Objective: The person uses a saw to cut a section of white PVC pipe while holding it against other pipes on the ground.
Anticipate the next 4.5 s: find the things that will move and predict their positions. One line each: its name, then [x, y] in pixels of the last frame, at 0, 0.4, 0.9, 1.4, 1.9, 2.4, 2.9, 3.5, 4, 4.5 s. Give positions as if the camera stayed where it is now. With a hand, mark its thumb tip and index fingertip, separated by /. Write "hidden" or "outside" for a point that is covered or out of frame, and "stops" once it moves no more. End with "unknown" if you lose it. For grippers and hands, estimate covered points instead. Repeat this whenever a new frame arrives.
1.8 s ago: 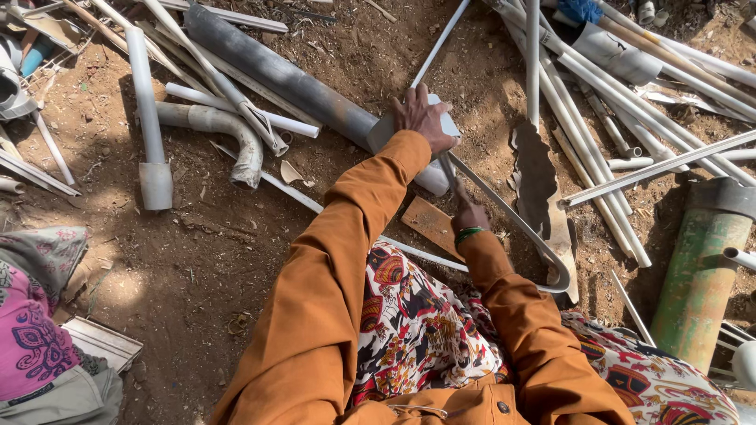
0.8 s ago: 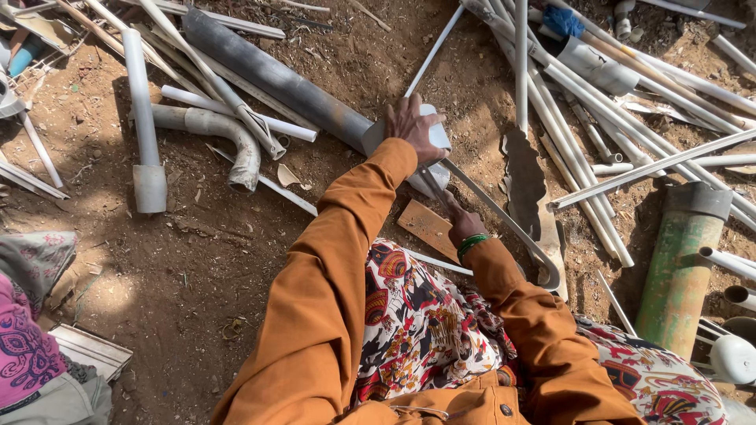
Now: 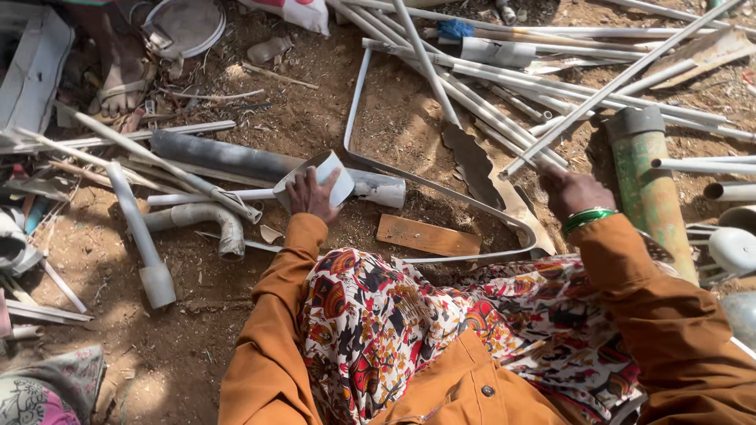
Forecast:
wide white PVC pipe fitting: [317, 183] [316, 203] [412, 182] [354, 182] [299, 198] [308, 226] [314, 187] [342, 178] [323, 171] [324, 163]
metal slotted spoon: [534, 163] [669, 268] outside [595, 373] [638, 295] [624, 237] [554, 238] stops
sickle with blue handle: hidden [709, 382] [709, 382] [709, 382] [709, 382] [709, 382] [630, 392] [659, 248] [416, 177] [395, 184]
left hand: [335, 211]/[337, 169] [325, 214]/[312, 165] [406, 196]/[412, 136] [359, 195]/[333, 177] [310, 216]/[281, 194] [315, 236]/[286, 199] [311, 183]/[283, 172] [346, 167]/[304, 158] [347, 164]/[311, 145] [322, 131]/[311, 136]
right hand: [542, 180]/[538, 164] [684, 296]/[696, 284] outside [628, 412]/[636, 408] [683, 319]/[694, 313] [689, 339]/[719, 345] [600, 399]/[635, 422] [622, 283]/[621, 291] [432, 199]/[430, 183] [407, 208]/[408, 191]

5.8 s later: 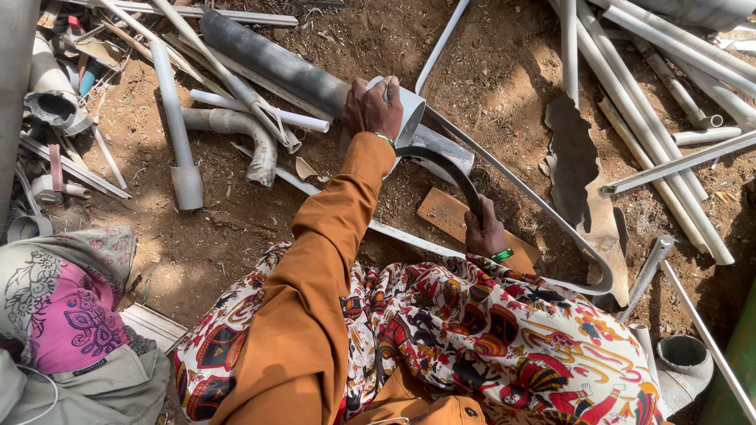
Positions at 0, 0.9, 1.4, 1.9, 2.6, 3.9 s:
wide white PVC pipe fitting: [392, 118] [388, 120] [385, 107] [383, 107] [403, 116] [414, 120]
sickle with blue handle: [463, 183] [469, 163] [484, 156] [463, 150] [481, 149] [491, 178]
left hand: [394, 80]/[386, 82] [390, 78]/[380, 85] [385, 79]/[377, 77] [380, 72]/[368, 79] [401, 81]/[392, 78] [415, 77]/[404, 84]
right hand: [470, 211]/[474, 196] [469, 189]/[472, 186] [486, 166]/[484, 153] [473, 161]/[478, 161] [422, 163]/[425, 148] [435, 185]/[418, 166]

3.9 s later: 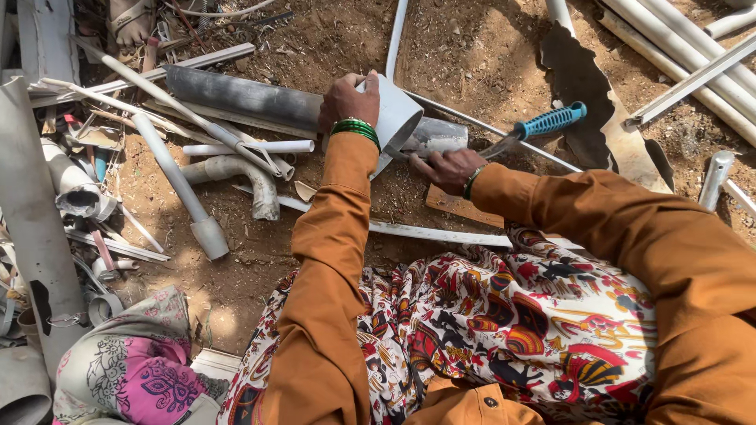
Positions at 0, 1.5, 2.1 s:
sickle with blue handle: [487, 151] [487, 133] [491, 133]
left hand: [372, 77]/[365, 86] [363, 72]/[360, 87] [356, 64]/[354, 78]
right hand: [437, 171]/[414, 158] [424, 158]/[408, 135] [432, 149]/[413, 133]

